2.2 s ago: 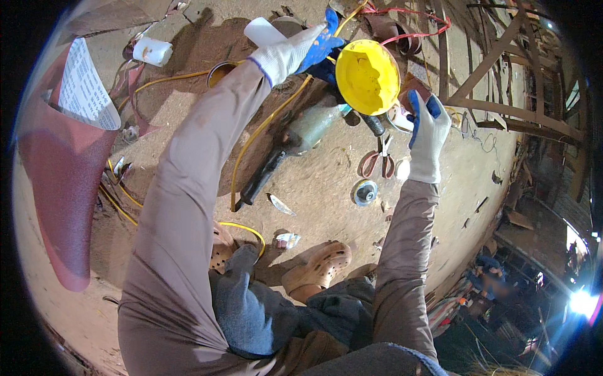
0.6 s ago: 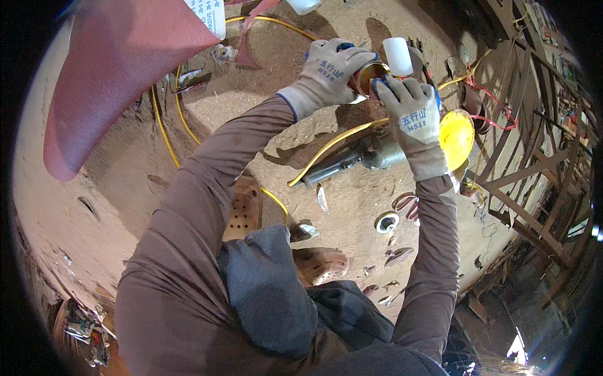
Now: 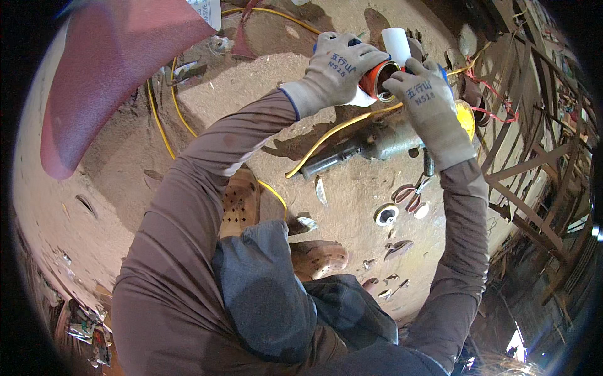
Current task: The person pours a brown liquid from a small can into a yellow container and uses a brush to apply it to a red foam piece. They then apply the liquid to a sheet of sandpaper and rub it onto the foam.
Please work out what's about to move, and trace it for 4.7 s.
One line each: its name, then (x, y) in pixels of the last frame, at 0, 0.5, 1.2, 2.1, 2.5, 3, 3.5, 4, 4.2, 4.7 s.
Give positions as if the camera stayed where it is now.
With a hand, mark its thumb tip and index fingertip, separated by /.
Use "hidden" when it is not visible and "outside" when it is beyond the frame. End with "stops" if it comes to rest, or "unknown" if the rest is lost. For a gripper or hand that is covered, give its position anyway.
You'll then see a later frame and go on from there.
small orange glue can: (379, 80) (382, 81) (389, 79) (369, 72) (332, 69) stops
small sandpaper scrap spreader: (388, 81) (402, 84) hidden (403, 99) (506, 124) (478, 132) (475, 119) (472, 125) (465, 119) (473, 120)
left hand: (371, 92)/(386, 58) (374, 93)/(391, 56) (377, 81)/(404, 55) (360, 88)/(372, 49) (299, 78)/(305, 32) (409, 144)/(418, 128) (420, 150)/(426, 131) (424, 151)/(434, 132) stops
right hand: (398, 92)/(394, 89) (410, 83)/(407, 73) (409, 93)/(400, 83) (410, 96)/(400, 89) (499, 130)/(493, 118) (479, 135)/(478, 139) (473, 121)/(477, 123) (469, 131)/(472, 122) (468, 133)/(471, 121) (471, 133)/(475, 118)

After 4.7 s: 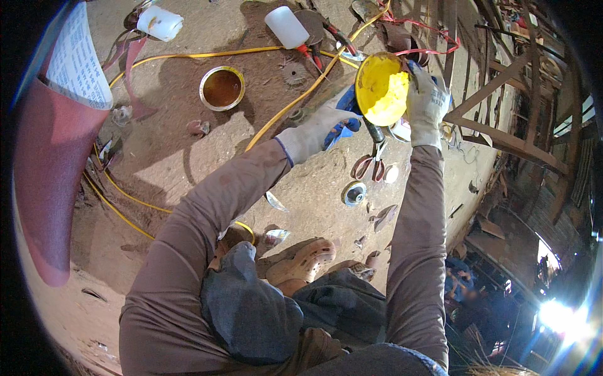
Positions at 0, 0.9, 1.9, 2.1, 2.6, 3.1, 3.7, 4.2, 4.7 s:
small sandpaper scrap spreader: (407, 66) (398, 76) (417, 89) (406, 95) (404, 77) (383, 73) (364, 123) (353, 144) (385, 133)
yellow sanding disc pad: (383, 89) (382, 92) (386, 91) (389, 93) (388, 93) (384, 93) (384, 91) (391, 95) (392, 97)
left hand: (359, 121)/(365, 93) (359, 117)/(363, 89) (354, 120)/(358, 84) (357, 119)/(361, 84) (357, 119)/(361, 86) (362, 121)/(366, 88) (361, 125)/(366, 85) (352, 122)/(360, 81) (353, 122)/(359, 87)
right hand: (410, 80)/(409, 63) (396, 88)/(391, 72) (423, 108)/(423, 89) (411, 112)/(411, 95) (414, 94)/(410, 77) (395, 95)/(391, 79) (382, 131)/(372, 116) (367, 154)/(366, 135) (389, 144)/(392, 128)

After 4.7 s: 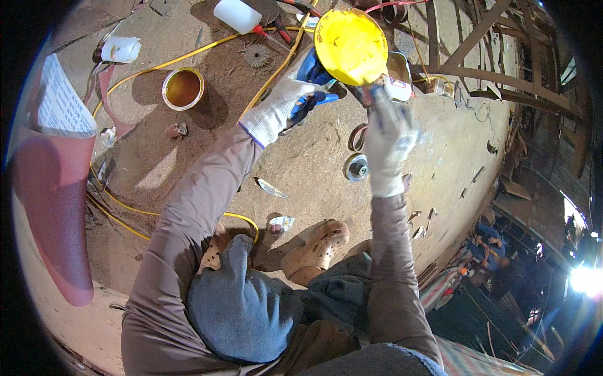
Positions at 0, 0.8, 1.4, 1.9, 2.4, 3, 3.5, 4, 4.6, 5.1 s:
small orange glue can: (183, 89) (183, 89) (183, 89) (183, 89) (183, 89) (183, 89) (183, 89) (198, 80) (215, 81) (212, 80)
small sandpaper scrap spreader: (369, 94) (345, 72) (338, 107) (341, 30) (397, 49) (372, 76) (230, 80) (234, 75) (238, 70) (235, 65)
yellow sanding disc pad: (351, 47) (353, 48) (349, 49) (350, 49) (356, 49) (358, 49) (295, 53) stops
left hand: (330, 89)/(331, 53) (333, 90)/(333, 50) (330, 92)/(333, 49) (329, 92)/(332, 54) (327, 90)/(329, 47) (330, 88)/(336, 43) (213, 124)/(165, 107) (210, 92)/(192, 56) (229, 86)/(210, 55) (221, 86)/(207, 53)
right hand: (377, 106)/(375, 87) (361, 88)/(356, 73) (357, 112)/(346, 97) (361, 37)/(348, 25) (406, 62)/(402, 48) (383, 100)/(379, 80) (260, 95)/(234, 79) (229, 89)/(213, 80) (239, 60)/(233, 55) (243, 60)/(231, 54)

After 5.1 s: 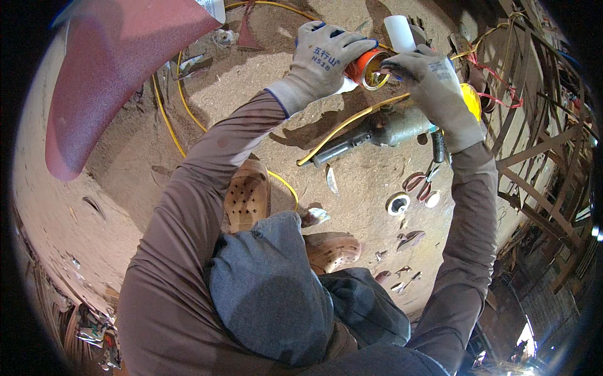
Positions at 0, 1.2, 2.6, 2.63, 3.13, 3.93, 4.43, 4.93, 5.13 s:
small orange glue can: (368, 69) (362, 54) (334, 51) stops
small sandpaper scrap spreader: (387, 71) (395, 75) (478, 134) (475, 130) (445, 139) (462, 111) (460, 120) (455, 110) (432, 126)
yellow sanding disc pad: (470, 103) (470, 103) (466, 123) (465, 124) (466, 119) (461, 115) stops
left hand: (357, 75)/(373, 45) (357, 73)/(361, 36) (419, 142)/(431, 124) (418, 142)/(430, 124) (423, 148)/(434, 123) (417, 145)/(429, 127) (423, 146)/(438, 129) (420, 147)/(432, 129) (416, 149)/(428, 134)
right hand: (396, 72)/(390, 61) (405, 74)/(396, 72) (474, 149)/(478, 137) (476, 145)/(479, 133) (441, 146)/(446, 136) (464, 117)/(467, 109) (458, 135)/(462, 120) (453, 126)/(456, 113) (441, 139)/(443, 123)

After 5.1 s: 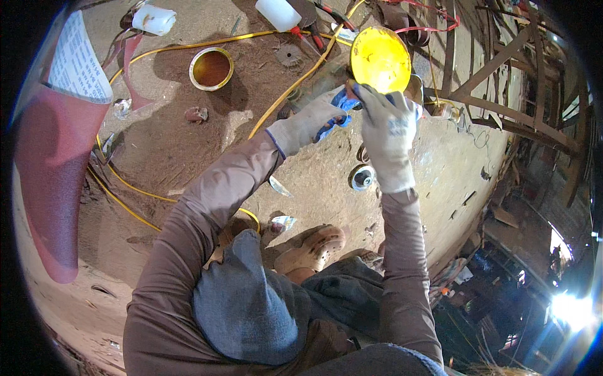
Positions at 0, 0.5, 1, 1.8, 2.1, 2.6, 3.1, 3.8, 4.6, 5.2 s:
small sandpaper scrap spreader: (351, 90) (372, 89) (413, 86) (363, 44) (374, 38) (374, 41) (366, 45) (393, 35) (377, 104) (334, 107)
left hand: (348, 121)/(358, 97) (351, 117)/(361, 92) (351, 118)/(362, 85) (349, 119)/(358, 91) (350, 121)/(363, 95) (349, 123)/(362, 98) (352, 126)/(365, 102) (354, 125)/(368, 96) (365, 137)/(372, 113) (242, 291)/(232, 259)
right hand: (369, 100)/(362, 83) (394, 93)/(389, 79) (418, 91)/(421, 79) (376, 58)/(368, 44) (387, 51)/(380, 34) (386, 51)/(383, 41) (383, 56)/(375, 45) (396, 37)/(396, 33) (385, 115)/(378, 94) (349, 102)/(347, 83)

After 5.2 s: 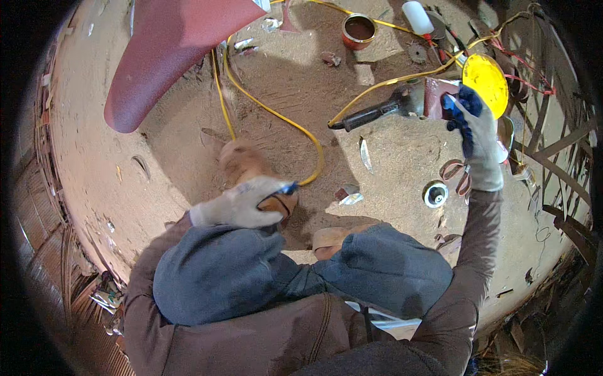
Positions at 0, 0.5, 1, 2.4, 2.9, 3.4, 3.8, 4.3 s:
small sandpaper scrap spreader: (439, 99) (443, 135) (430, 142) (472, 109) (467, 88) (369, 44) (307, 37) (389, 81)
large red sandpaper roll: (174, 47) (156, 46) (162, 54) (183, 74) (144, 70) (165, 67) (190, 57) (161, 51)
left hand: (281, 215)/(291, 186) (186, 52)/(171, 35) (176, 39)/(167, 35) (150, 90)/(150, 85) (199, 39)/(188, 14) (269, 110)/(266, 77) (202, 87)/(220, 80) (127, 30)/(139, 21)
right hand: (451, 96)/(453, 86) (453, 138)/(440, 140) (445, 132)/(431, 135) (464, 130)/(475, 97) (457, 110)/(469, 72) (366, 69)/(364, 41) (304, 44)/(298, 36) (385, 86)/(380, 73)

